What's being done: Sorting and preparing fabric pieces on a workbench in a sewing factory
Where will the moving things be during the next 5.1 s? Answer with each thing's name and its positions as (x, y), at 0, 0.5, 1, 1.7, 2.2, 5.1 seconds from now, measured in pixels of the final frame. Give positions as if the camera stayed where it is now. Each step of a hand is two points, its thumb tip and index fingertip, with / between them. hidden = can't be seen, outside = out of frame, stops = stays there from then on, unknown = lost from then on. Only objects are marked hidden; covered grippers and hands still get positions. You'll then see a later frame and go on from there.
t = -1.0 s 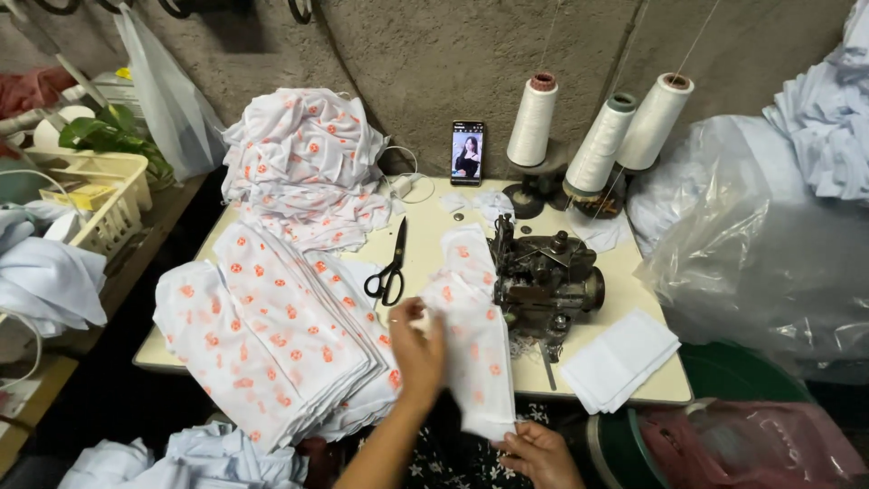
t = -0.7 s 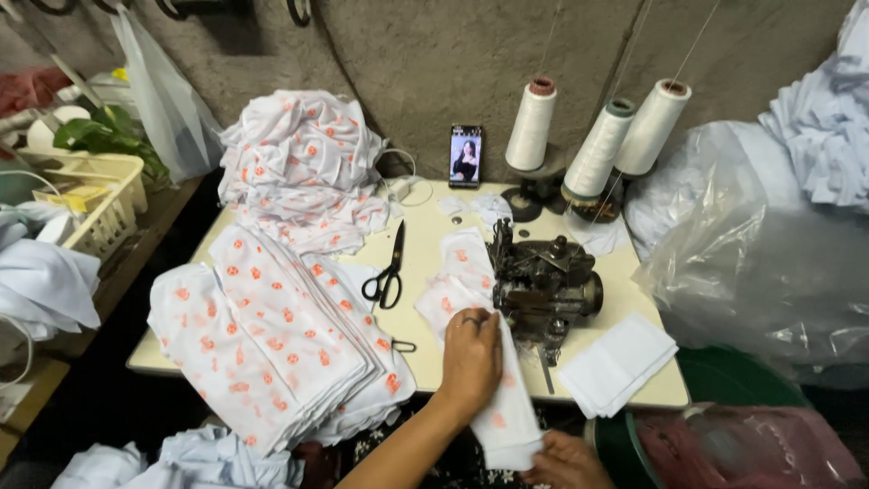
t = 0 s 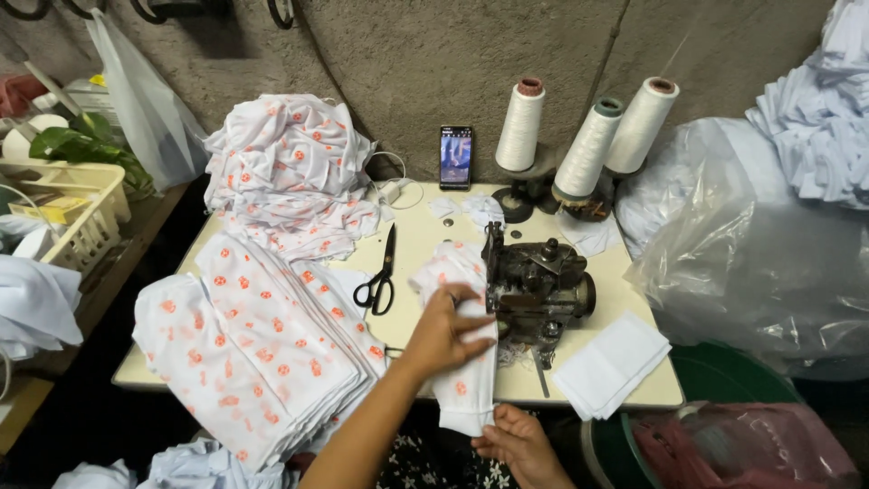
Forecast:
white baby pants with orange print: (459, 333) (461, 304) (461, 307) (453, 279) (418, 308) outside
left hand: (492, 340)/(494, 318) (493, 344)/(494, 321) (472, 267)/(466, 240) (442, 227)/(443, 231) (394, 257)/(399, 247) outside
right hand: (485, 429)/(487, 424) (485, 394)/(488, 391) (489, 365)/(500, 362) (487, 341)/(486, 322) (480, 344)/(488, 322) (479, 453)/(453, 416)

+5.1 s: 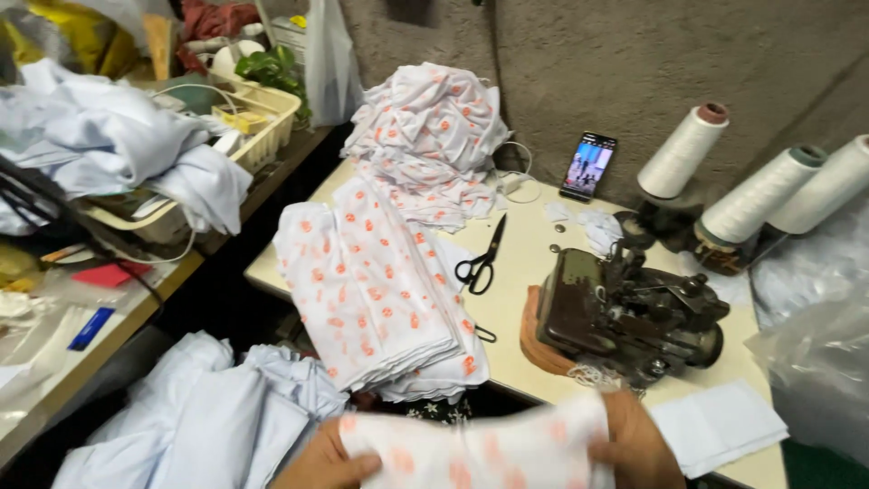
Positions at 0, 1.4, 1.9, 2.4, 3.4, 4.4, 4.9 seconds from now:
white baby pants with orange print: (475, 451) (371, 281) stops
white fabric piece with orange print: hidden hidden (431, 206) (477, 177) (577, 456) (535, 482) (558, 441)
left hand: (383, 462)/(407, 438) (371, 314)/(360, 297) (432, 218)/(426, 219) (461, 123)/(458, 133) (587, 462)/(585, 376) (518, 468)/(511, 461) (532, 390)/(526, 381)
right hand: (593, 454)/(559, 412) (458, 396)/(462, 363) unknown

